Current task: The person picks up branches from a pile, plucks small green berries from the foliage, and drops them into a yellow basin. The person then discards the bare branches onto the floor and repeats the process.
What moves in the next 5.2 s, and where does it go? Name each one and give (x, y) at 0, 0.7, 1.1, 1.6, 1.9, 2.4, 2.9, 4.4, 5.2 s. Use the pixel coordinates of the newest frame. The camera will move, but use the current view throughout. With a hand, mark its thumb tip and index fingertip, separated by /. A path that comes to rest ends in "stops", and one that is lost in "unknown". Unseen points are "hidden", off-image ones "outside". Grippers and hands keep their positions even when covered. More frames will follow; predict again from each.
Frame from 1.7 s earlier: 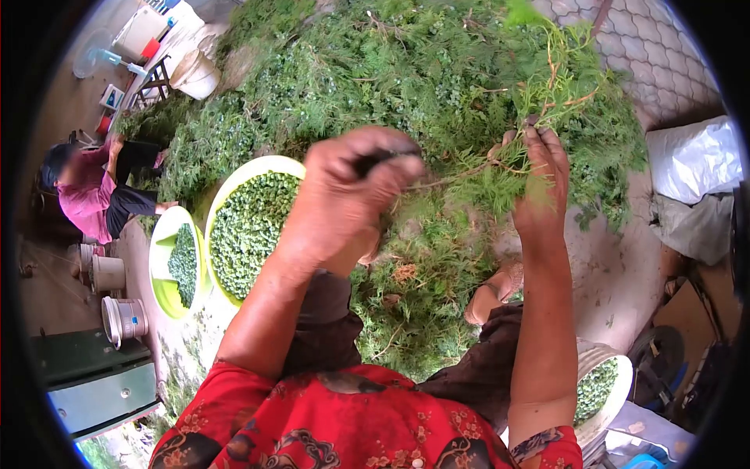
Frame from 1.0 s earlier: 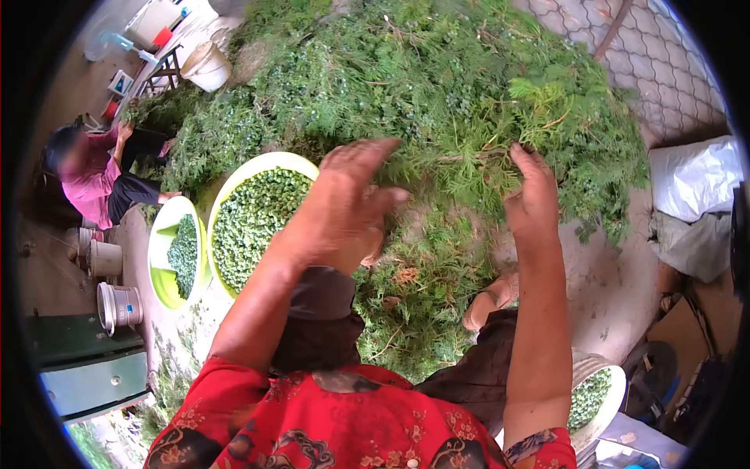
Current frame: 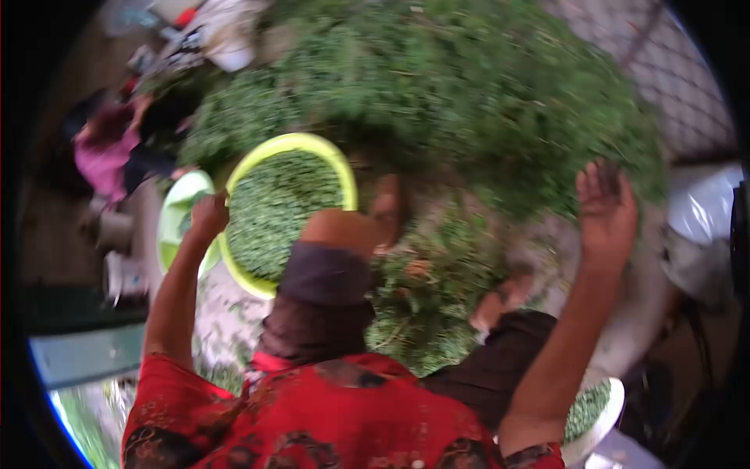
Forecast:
fan-shaped cypress branch: hidden (524, 115) (525, 123) (577, 78) (591, 111) (557, 139) (546, 133) (555, 163) (550, 147)
left hand: (223, 210)/(226, 200) (512, 127)/(518, 105) (511, 119)/(511, 112) (535, 58)/(535, 58) (530, 193)/(561, 186) (504, 195)/(517, 173) (503, 172)/(501, 152) (503, 187)/(515, 140) (516, 154)/(508, 149)
right hand: (622, 177)/(610, 166) (649, 236)/(640, 221) (640, 232)/(631, 219) (608, 183)/(596, 173) (593, 147)/(572, 144) (545, 146)/(539, 155) (530, 141)/(526, 154) (578, 152)/(565, 149) (558, 152)/(539, 152)

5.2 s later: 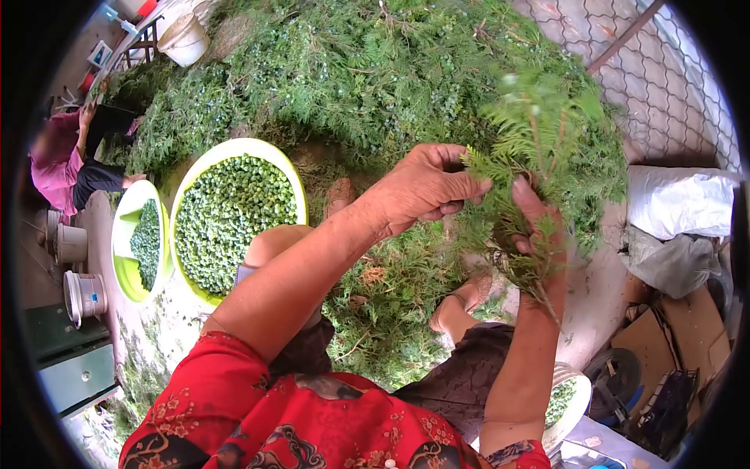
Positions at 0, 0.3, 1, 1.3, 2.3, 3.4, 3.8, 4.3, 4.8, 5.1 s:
fan-shaped cypress branch: (525, 176) (527, 181) (521, 195) (527, 206) (530, 217) (541, 210) (522, 203) (472, 186) (470, 169) (472, 169)
handful of green berries: hidden hidden (421, 182) (419, 197) (412, 239) (307, 137) (237, 167) hidden hidden hidden
left hand: (489, 185)/(479, 178) (480, 173)/(469, 173) (450, 156)/(452, 156) (481, 206)/(472, 195) (427, 202)/(437, 221) (319, 105)/(329, 105) (231, 148)/(247, 146) (205, 178)/(207, 173) (449, 121)/(429, 84) (434, 133)/(426, 108)
right hand: (534, 182)/(511, 178) (520, 169)/(511, 174) (551, 172)/(548, 190) (552, 172)/(548, 191) (573, 204)/(568, 184) (579, 207)/(578, 184) (542, 191)/(547, 169) (469, 185)/(468, 168) (443, 231)/(447, 187) (471, 191)/(456, 180)

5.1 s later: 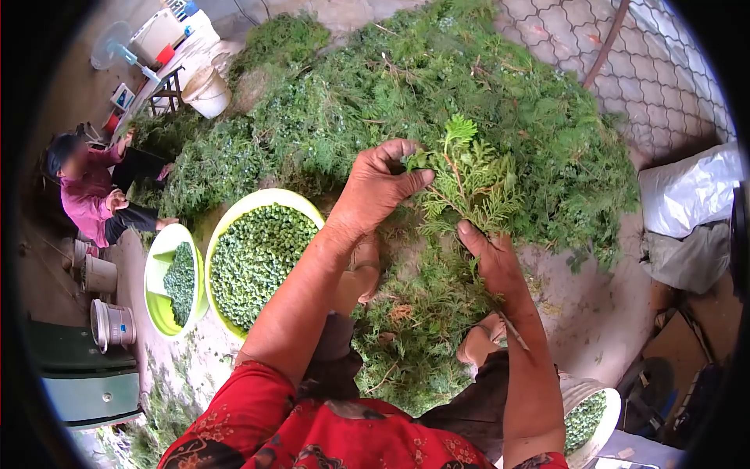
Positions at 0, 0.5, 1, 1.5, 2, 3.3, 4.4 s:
fan-shaped cypress branch: (466, 202) (467, 212) (491, 216) (476, 220) (488, 216) (475, 210) (428, 205)
handful of green berries: hidden hidden (386, 168) hidden hidden (359, 153) (246, 271)
left hand: (431, 176)/(423, 155) (431, 186)/(427, 173) (384, 148)/(390, 141) (455, 193)/(456, 180) (387, 141)/(385, 144) (346, 137)/(374, 126) (238, 256)/(246, 255)
right hand: (466, 221)/(455, 213) (468, 235)/(461, 234) (492, 233)/(487, 235) (472, 244)/(481, 246) (502, 259)/(499, 236) (491, 255)/(488, 235) (425, 202)/(419, 195)

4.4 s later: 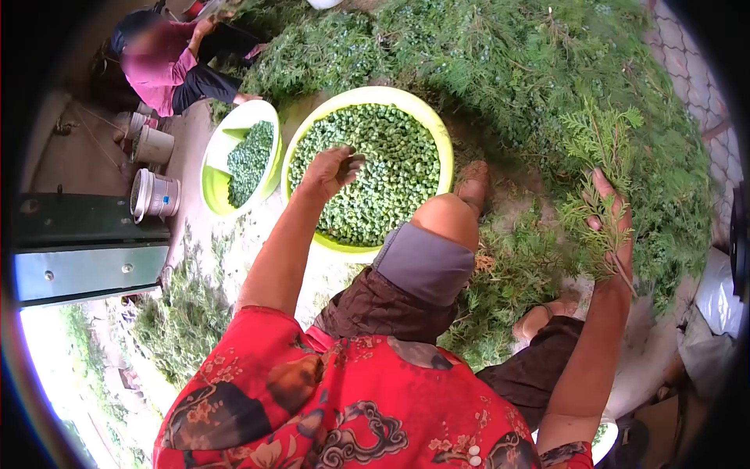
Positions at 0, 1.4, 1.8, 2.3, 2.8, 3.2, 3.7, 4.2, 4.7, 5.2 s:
fan-shaped cypress branch: (602, 182) (604, 167) (604, 165) (587, 158) (583, 181) (598, 201) (596, 207) (567, 214) (572, 219) (579, 216)
left hand: (346, 145)/(353, 148) (340, 157)/(343, 155) (332, 154)/(334, 152) (336, 141)/(337, 133) (526, 149)/(534, 160) (584, 169)/(568, 155) (363, 151)/(352, 133) (491, 141)/(484, 157) (477, 157)/(459, 168) (566, 221)/(538, 199)
right hand: (606, 178)/(592, 166) (603, 192)/(594, 170) (614, 222)/(603, 171) (590, 204)/(596, 171) (613, 200)/(612, 166) (611, 206)/(610, 181) (620, 215)/(622, 193) (593, 217)/(589, 195) (594, 214)/(595, 198) (593, 218)/(595, 196)

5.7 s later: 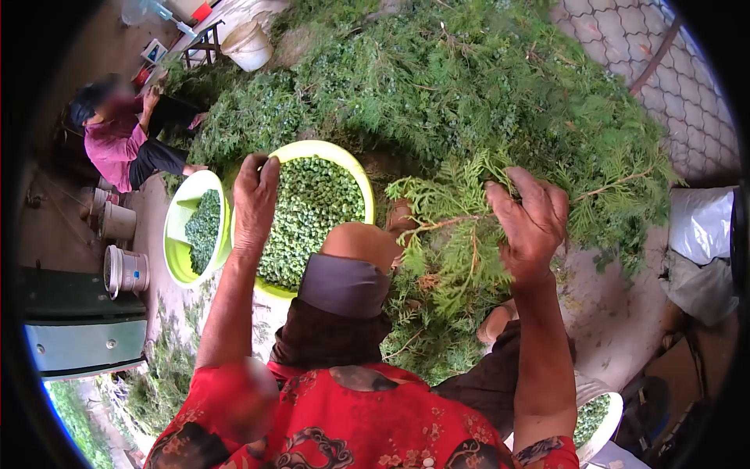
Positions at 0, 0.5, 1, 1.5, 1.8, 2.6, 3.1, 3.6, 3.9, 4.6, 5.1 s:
fan-shaped cypress branch: (478, 217) (461, 190) (433, 175) (350, 134) (283, 138) hidden hidden hidden hidden hidden hidden
bunch of small cypress sprigs: hidden hidden hidden hidden hidden hidden hidden (536, 252) (543, 256) (544, 325) (555, 300)
left hand: (276, 165)/(277, 169) (358, 181)/(363, 163) (415, 150)/(409, 166) (290, 147)/(284, 168) (259, 171)/(248, 195) (160, 316)/(156, 320) (485, 238)/(492, 223) (487, 253)/(499, 237) (492, 258)/(502, 242) (489, 268)/(501, 252) (483, 263)/(496, 248)
right hand: (494, 198)/(493, 189) (490, 209)/(480, 177) (533, 170)/(524, 160) (555, 168)/(542, 166) (525, 172)/(517, 170) (637, 200)/(633, 192) (547, 275)/(544, 266) (527, 267)/(532, 258) (541, 259)/(537, 258) (539, 329)/(548, 319) (535, 307)/(534, 303)

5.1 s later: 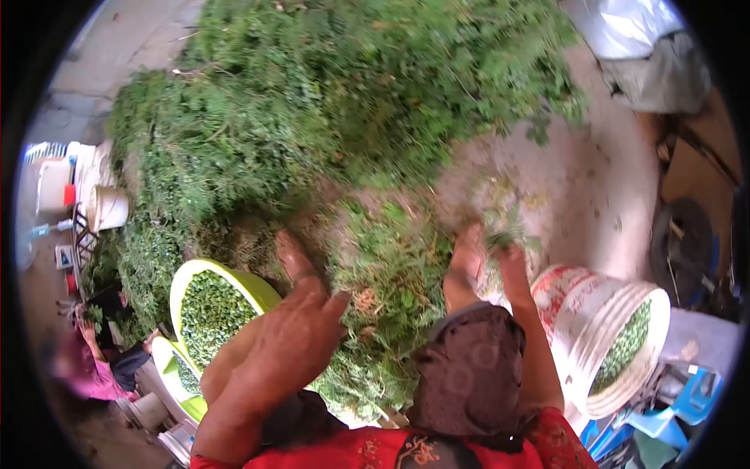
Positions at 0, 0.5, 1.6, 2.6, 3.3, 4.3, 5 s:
leafy cypress branch: hidden hidden hidden (352, 117) (389, 171) (318, 181) hidden
berry-laden cypress branch: hidden hidden hidden hidden (308, 115) (283, 89) (255, 44)
left hand: (333, 330)/(337, 300) (317, 323)/(318, 295) (336, 332)/(323, 296) (293, 314)/(286, 273) (283, 326)/(273, 300) (280, 325)/(269, 296) (257, 273)/(252, 261)
right hand: (487, 256)/(484, 250) (370, 122)/(369, 117) (348, 274)/(341, 258) (400, 113)/(407, 116) (446, 189)/(449, 182) (364, 101)/(378, 105) (518, 49)/(481, 21)

